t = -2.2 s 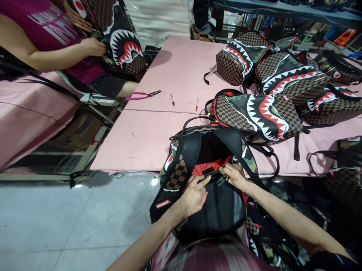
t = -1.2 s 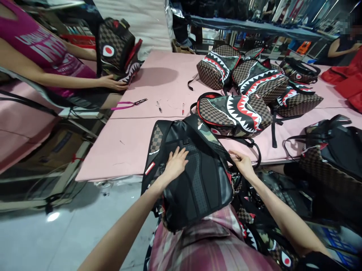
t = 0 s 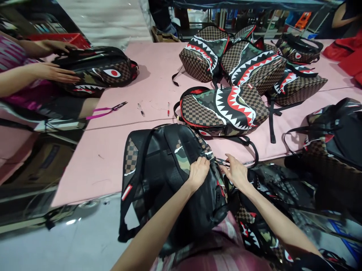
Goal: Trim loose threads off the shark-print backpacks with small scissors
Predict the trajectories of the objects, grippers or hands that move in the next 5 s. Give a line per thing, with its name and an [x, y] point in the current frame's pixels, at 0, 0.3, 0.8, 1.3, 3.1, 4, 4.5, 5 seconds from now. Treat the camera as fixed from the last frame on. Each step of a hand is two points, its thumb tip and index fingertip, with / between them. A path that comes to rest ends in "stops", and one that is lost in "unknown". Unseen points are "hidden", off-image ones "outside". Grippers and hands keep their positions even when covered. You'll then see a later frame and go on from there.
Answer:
shark-print checkered backpack with black padded back: [173, 184] [171, 184] [172, 184] [174, 185] [180, 183] stops
small black thread scissors: [223, 162] [216, 162] [218, 162] [216, 162] [196, 142] stops
left hand: [208, 164]/[208, 166] [205, 162]/[206, 164] [209, 165]/[209, 164] [206, 164]/[207, 165] [190, 140]/[188, 143] stops
right hand: [224, 165]/[225, 156] [218, 164]/[218, 162] [222, 164]/[221, 162] [217, 163]/[216, 162] [198, 142]/[197, 141] stops

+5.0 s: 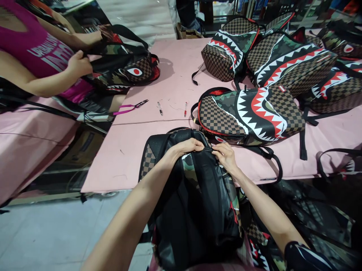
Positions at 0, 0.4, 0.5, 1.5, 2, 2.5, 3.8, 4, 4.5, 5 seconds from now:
shark-print checkered backpack with black padded back: [191, 196] [191, 195] [191, 195] [187, 196] [185, 202] [186, 193] stops
small black thread scissors: [211, 149] [211, 149] [211, 149] [256, 179] [264, 224] [193, 260] [157, 200] [157, 202] [164, 195] [164, 198]
left hand: [206, 150]/[204, 153] [206, 151]/[203, 152] [206, 151]/[204, 152] outside/[256, 248] [184, 245]/[190, 230] [147, 209]/[147, 196] [146, 206]/[151, 197] [146, 206]/[151, 197] [151, 207]/[155, 197] unknown
right hand: [212, 151]/[211, 149] [212, 151]/[211, 149] [212, 151]/[211, 150] [252, 177]/[252, 173] [264, 215]/[256, 209] [185, 262]/[182, 261] [159, 201]/[161, 198] [160, 202]/[161, 199] [166, 198]/[167, 194] [165, 201]/[166, 196]

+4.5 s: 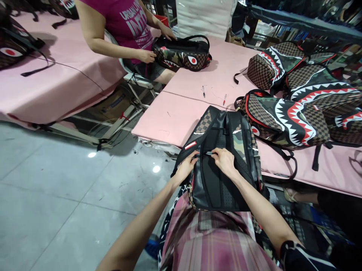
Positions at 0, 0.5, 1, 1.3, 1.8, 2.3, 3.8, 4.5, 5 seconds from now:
shark-print checkered backpack with black padded back: [223, 160] [222, 160] [223, 159] [222, 159] [221, 159] hidden [229, 161] [233, 164] [234, 165]
small black thread scissors: [210, 154] [209, 156] [206, 156] [205, 155] [213, 153] [233, 160] [271, 213] [252, 222] [218, 224]
right hand: [212, 155]/[211, 154] [211, 157]/[210, 156] [209, 156]/[209, 158] [209, 157]/[208, 158] [216, 156]/[215, 153] [231, 162]/[230, 158] [274, 208]/[264, 202] [251, 220]/[245, 209] [222, 218]/[220, 220]

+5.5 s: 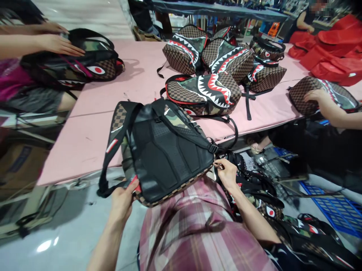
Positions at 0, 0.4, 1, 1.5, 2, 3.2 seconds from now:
shark-print checkered backpack with black padded back: [163, 151] [163, 148] [164, 149] [161, 149] [154, 148] [153, 150]
small black thread scissors: [218, 166] [214, 157] [215, 152] [214, 154] [183, 126] hidden
left hand: [141, 180]/[135, 188] [130, 187]/[136, 189] [156, 183]/[157, 182] [147, 187]/[149, 183] [96, 159]/[89, 151] [96, 150]/[112, 145]
right hand: [217, 165]/[212, 165] [209, 157]/[213, 159] [208, 152]/[212, 155] [208, 152]/[212, 155] [180, 126]/[178, 116] [181, 105]/[174, 109]

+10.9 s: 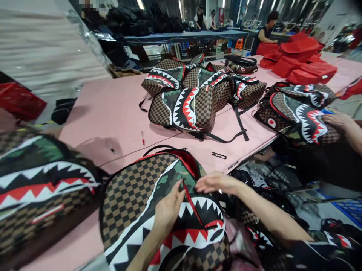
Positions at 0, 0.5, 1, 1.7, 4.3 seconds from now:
shark-print checkered backpack with red lining: [167, 218] [169, 225] [162, 240] [159, 247] [155, 225]
small black thread scissors: [219, 156] [218, 155] [210, 180] [198, 238] hidden
left hand: [179, 190]/[181, 180] [139, 200]/[138, 192] outside [143, 223]/[148, 221] [160, 245]/[165, 246]
right hand: [203, 179]/[199, 180] [219, 157]/[219, 157] [207, 195]/[204, 188] [185, 252]/[178, 244] [155, 193]/[137, 181]

